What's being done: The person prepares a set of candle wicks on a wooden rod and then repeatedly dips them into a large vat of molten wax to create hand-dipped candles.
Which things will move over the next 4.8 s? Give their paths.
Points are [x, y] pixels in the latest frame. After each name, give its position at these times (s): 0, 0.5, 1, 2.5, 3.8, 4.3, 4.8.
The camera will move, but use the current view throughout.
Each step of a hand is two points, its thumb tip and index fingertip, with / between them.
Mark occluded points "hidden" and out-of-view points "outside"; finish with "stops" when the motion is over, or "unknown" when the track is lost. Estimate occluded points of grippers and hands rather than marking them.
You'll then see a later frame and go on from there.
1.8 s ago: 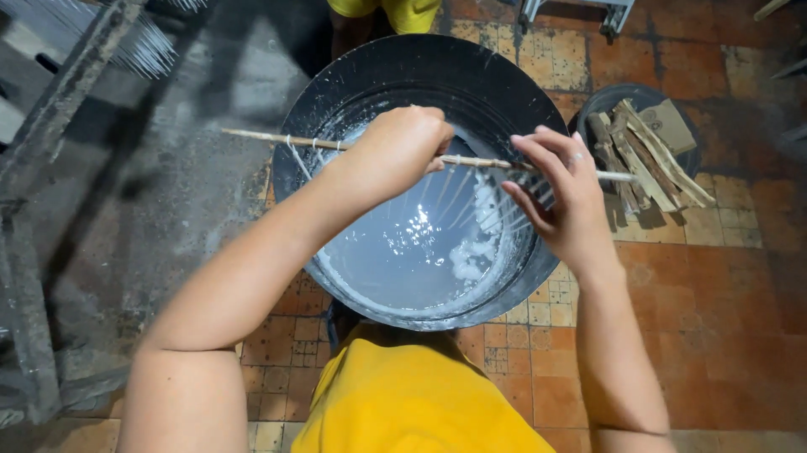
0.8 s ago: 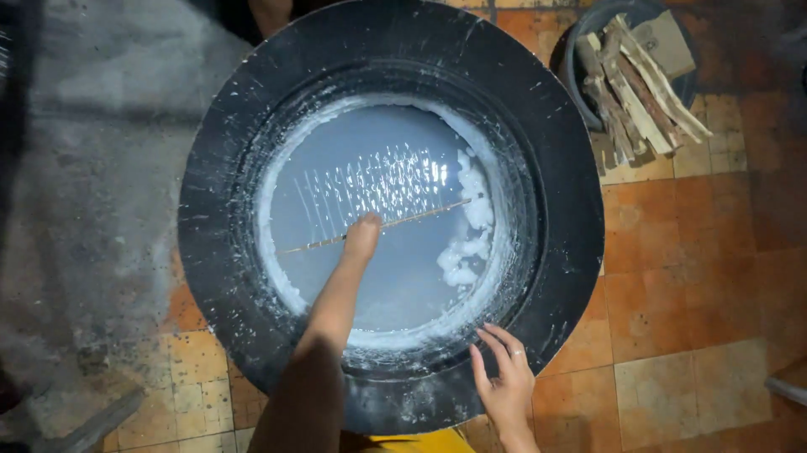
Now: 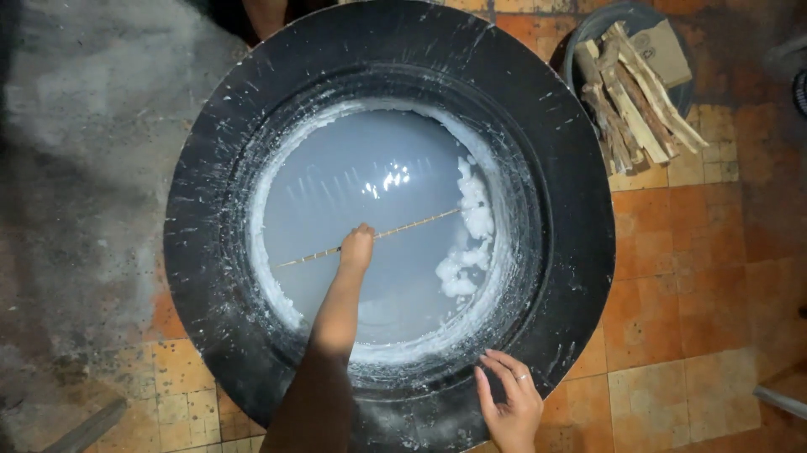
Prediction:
wooden rod with hanging candle wicks: [375, 235] [389, 211] [464, 350] [384, 222] [389, 230] [436, 296] outside
left hand: [360, 242]/[369, 240] [383, 215]/[382, 210] [456, 340]/[442, 327] [382, 215]/[381, 218] [377, 233]/[386, 233] [433, 293]/[430, 289] [508, 449]/[506, 440]
right hand: [479, 370]/[480, 359] [474, 382]/[480, 364] [564, 380]/[577, 355] [476, 396]/[478, 371] [471, 387]/[477, 374] [550, 390]/[562, 371] outside

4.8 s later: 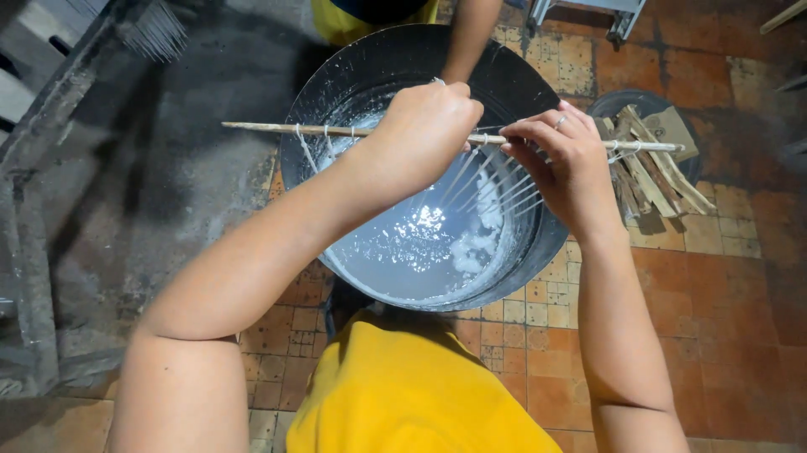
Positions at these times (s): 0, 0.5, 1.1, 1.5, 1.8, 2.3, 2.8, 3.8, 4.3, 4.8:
wooden rod with hanging candle wicks: [464, 137] [470, 144] [433, 150] [410, 177] [412, 203] [412, 188] [435, 98] [313, 94] outside outside
left hand: [464, 143]/[463, 128] [468, 156]/[454, 139] [431, 157]/[423, 147] [400, 178]/[404, 181] [395, 209]/[405, 205] [399, 188]/[404, 189] [428, 104]/[424, 95] [300, 90]/[286, 95] outside outside
right hand: [507, 145]/[505, 134] [515, 152]/[514, 139] [499, 187]/[502, 160] [452, 258]/[449, 245] [449, 254]/[449, 243] [447, 252]/[450, 243] [448, 272]/[449, 263] [355, 312]/[348, 305] [120, 275]/[124, 264] [177, 275]/[172, 263]

